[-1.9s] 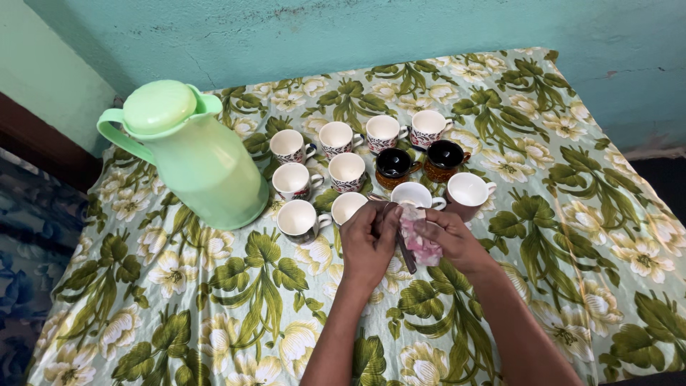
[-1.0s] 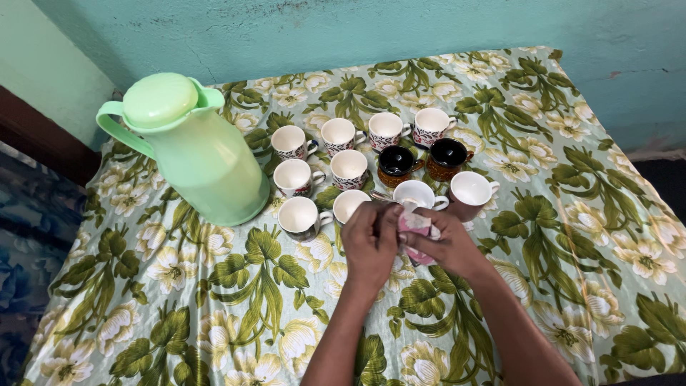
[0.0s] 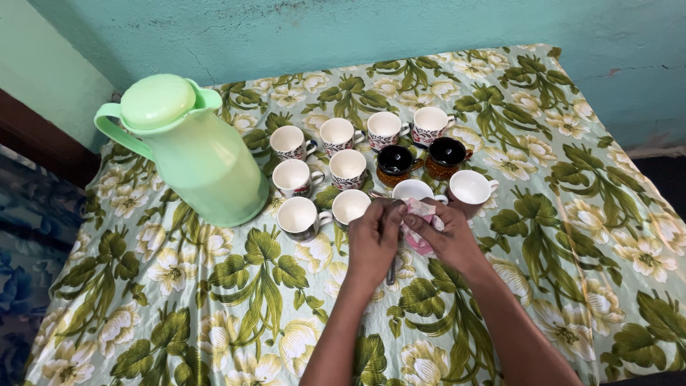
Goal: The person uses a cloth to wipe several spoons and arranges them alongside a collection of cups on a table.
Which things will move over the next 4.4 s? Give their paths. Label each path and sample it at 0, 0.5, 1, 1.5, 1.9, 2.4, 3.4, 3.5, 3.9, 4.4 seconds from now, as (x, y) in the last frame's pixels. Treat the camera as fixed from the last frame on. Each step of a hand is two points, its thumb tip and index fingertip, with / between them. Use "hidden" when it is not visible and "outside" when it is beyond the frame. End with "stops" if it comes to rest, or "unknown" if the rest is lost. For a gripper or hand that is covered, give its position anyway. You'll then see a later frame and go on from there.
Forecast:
pink floral cloth: (420, 225) (433, 212) (437, 211) (425, 220) (433, 217) (442, 215) (436, 214) (437, 214) (431, 220) (437, 215)
metal teaspoon: (393, 255) (399, 214) (414, 219) (407, 222) (413, 221) (421, 221) (412, 216) (413, 215) (411, 220) (415, 212)
left hand: (400, 211)/(399, 210) (389, 212)/(390, 184) (411, 227)/(410, 213) (390, 239)/(397, 221) (397, 231)/(402, 220) (407, 235)/(410, 224) (397, 227)/(396, 219) (400, 226)/(397, 219) (404, 224)/(404, 220) (405, 218)/(404, 219)
right hand: (410, 221)/(406, 217) (434, 199)/(428, 199) (432, 202)/(431, 198) (437, 230)/(421, 210) (437, 226)/(427, 206) (437, 209)/(435, 206) (429, 212)/(429, 203) (430, 209)/(432, 201) (421, 208)/(420, 208) (450, 199)/(438, 209)

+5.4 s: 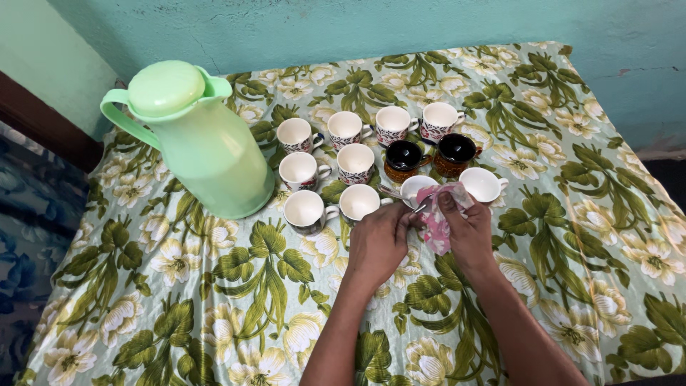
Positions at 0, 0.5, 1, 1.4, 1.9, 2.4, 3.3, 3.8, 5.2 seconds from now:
pink floral cloth: (439, 214) (439, 215) (429, 221) (427, 226) (435, 216) (450, 214) (435, 213) (433, 214) (409, 239)
metal teaspoon: (419, 209) (420, 211) (412, 233) (406, 251) (416, 223) (417, 217) (413, 217) (412, 218) (378, 216)
left hand: (407, 215)/(408, 217) (414, 215)/(413, 215) (413, 216)/(408, 203) (414, 213)/(407, 211) (417, 234)/(411, 226) (414, 229)/(412, 218) (419, 220)/(409, 221) (419, 220)/(403, 227) (364, 191)/(365, 195)
right hand: (444, 196)/(434, 198) (439, 199)/(433, 199) (419, 220)/(417, 212) (414, 225)/(416, 218) (427, 211)/(428, 207) (450, 200)/(439, 204) (424, 207)/(422, 203) (422, 207)/(420, 201) (398, 245)/(395, 233)

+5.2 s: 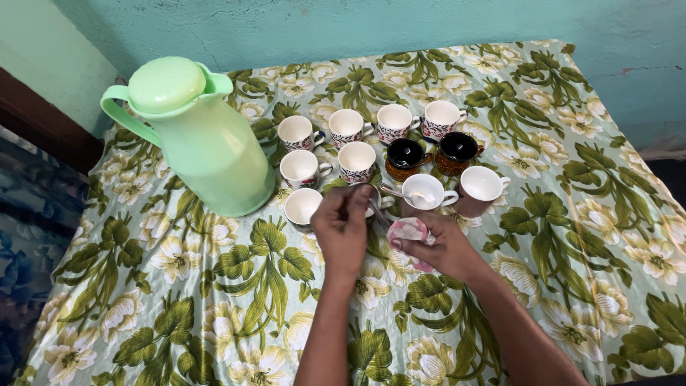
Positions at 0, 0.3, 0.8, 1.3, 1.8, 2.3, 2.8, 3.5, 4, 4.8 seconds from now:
pink floral cloth: (411, 238) (425, 227) (433, 217) (449, 212) (443, 218) (438, 220) (432, 223) (437, 225) (429, 231) (452, 216)
metal teaspoon: (379, 216) (410, 242) (372, 219) (425, 218) (421, 222) (418, 204) (433, 197) (432, 205) (402, 222) (424, 207)
left hand: (365, 190)/(367, 194) (404, 207)/(399, 213) (364, 193)/(375, 191) (421, 225)/(420, 222) (418, 224)/(419, 218) (412, 211)/(417, 214) (413, 221)/(415, 219) (398, 206)/(401, 196) (391, 203)/(401, 192) (412, 216)/(412, 215)
right hand: (399, 244)/(396, 232) (410, 229)/(408, 223) (424, 210)/(418, 205) (439, 203)/(439, 200) (437, 215)/(437, 203) (431, 206)/(425, 204) (421, 216)/(416, 210) (421, 225)/(418, 213) (422, 236)/(422, 213) (438, 202)/(442, 192)

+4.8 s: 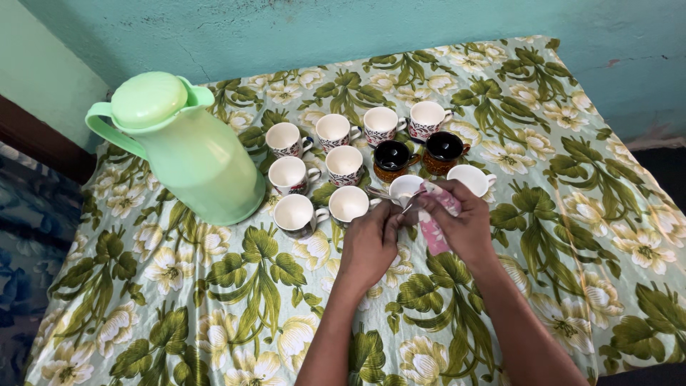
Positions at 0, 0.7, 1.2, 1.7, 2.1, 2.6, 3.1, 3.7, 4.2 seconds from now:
pink floral cloth: (436, 214) (415, 203) (431, 198) (434, 195) (430, 206) (414, 275) (413, 285) stops
metal teaspoon: (408, 207) (394, 207) (405, 206) (405, 214) (407, 216) (393, 197) (460, 184) (453, 184) (453, 184)
left hand: (397, 216)/(397, 215) (389, 211)/(391, 209) (397, 215)/(396, 214) (397, 225)/(401, 216) (398, 223)/(402, 217) (386, 205)/(389, 197) (447, 177)/(448, 171) (376, 243)/(374, 228) (373, 247)/(370, 227)
right hand: (423, 201)/(427, 191) (416, 214)/(412, 198) (424, 205)/(421, 190) (428, 208)/(427, 197) (438, 218)/(425, 199) (419, 262)/(411, 236) (495, 175)/(493, 166) (406, 234)/(405, 224) (395, 243)/(393, 233)

